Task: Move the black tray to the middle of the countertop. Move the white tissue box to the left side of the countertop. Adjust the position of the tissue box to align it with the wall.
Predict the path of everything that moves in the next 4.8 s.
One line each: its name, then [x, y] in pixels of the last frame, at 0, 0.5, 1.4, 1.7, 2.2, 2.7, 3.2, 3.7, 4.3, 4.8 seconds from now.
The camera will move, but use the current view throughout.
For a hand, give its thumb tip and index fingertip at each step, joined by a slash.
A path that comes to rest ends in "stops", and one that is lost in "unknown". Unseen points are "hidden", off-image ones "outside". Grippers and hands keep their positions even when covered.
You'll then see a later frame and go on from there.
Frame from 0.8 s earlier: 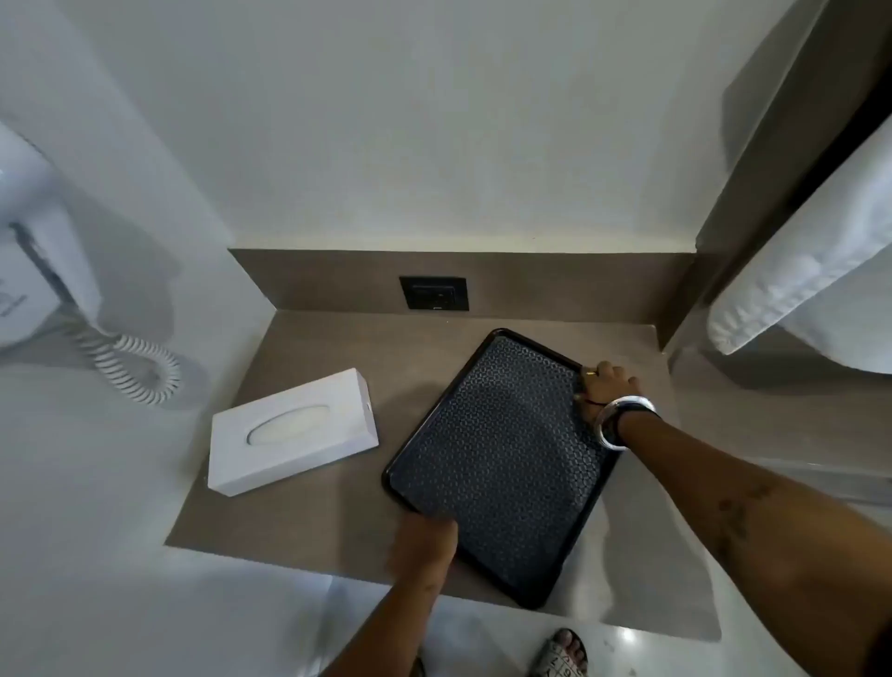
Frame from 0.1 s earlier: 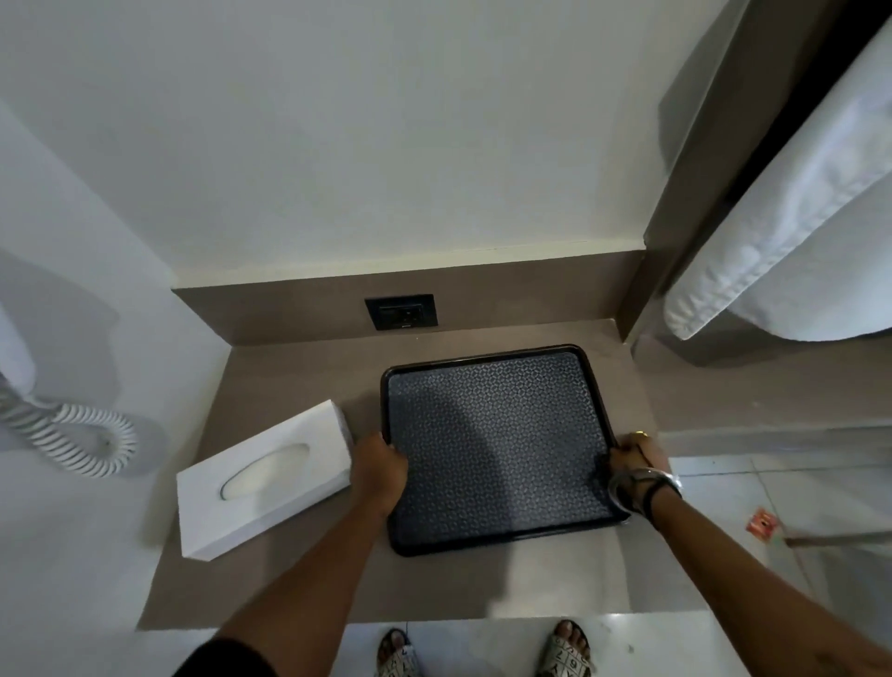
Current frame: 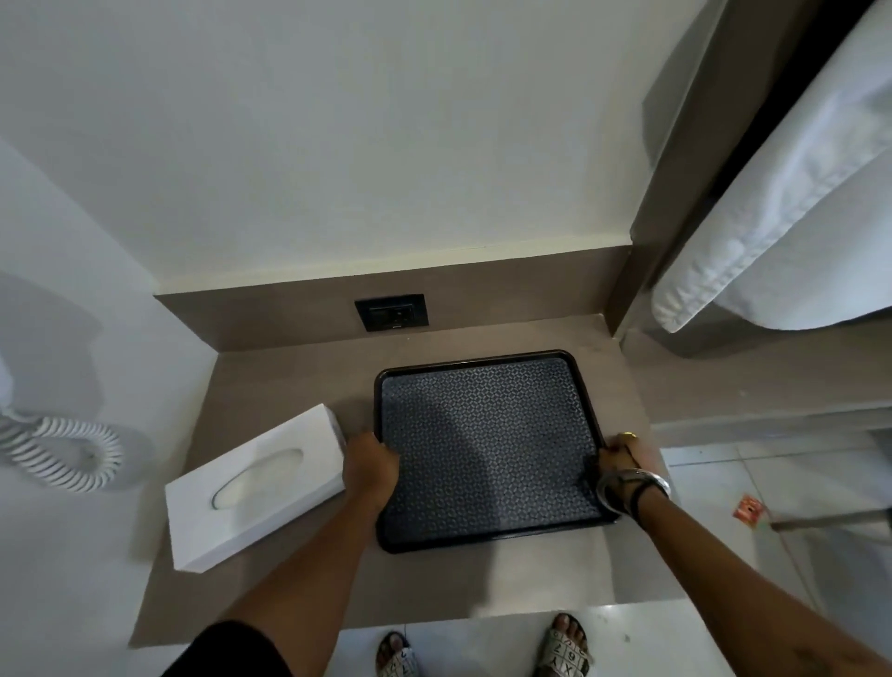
black textured tray: [491, 449] [489, 453] [490, 438] [487, 410] [483, 393] stops
white tissue box: [258, 484] [258, 484] [258, 484] [258, 484] [258, 484] [258, 484] [264, 481] [256, 462] [226, 440] [215, 438]
left hand: [384, 444]/[385, 454] [393, 458]/[389, 451] [479, 565]/[447, 506] [477, 526]/[445, 474] [473, 504]/[442, 455] [391, 494]/[355, 420] [269, 541]/[249, 431] [283, 496]/[230, 423] [268, 442]/[186, 427] [282, 485]/[232, 437]
right hand: [606, 456]/[601, 451] [596, 463]/[600, 465] [505, 546]/[530, 493] [499, 508]/[522, 459] [496, 482]/[518, 435] [433, 564]/[436, 510] [358, 578]/[368, 511] stops

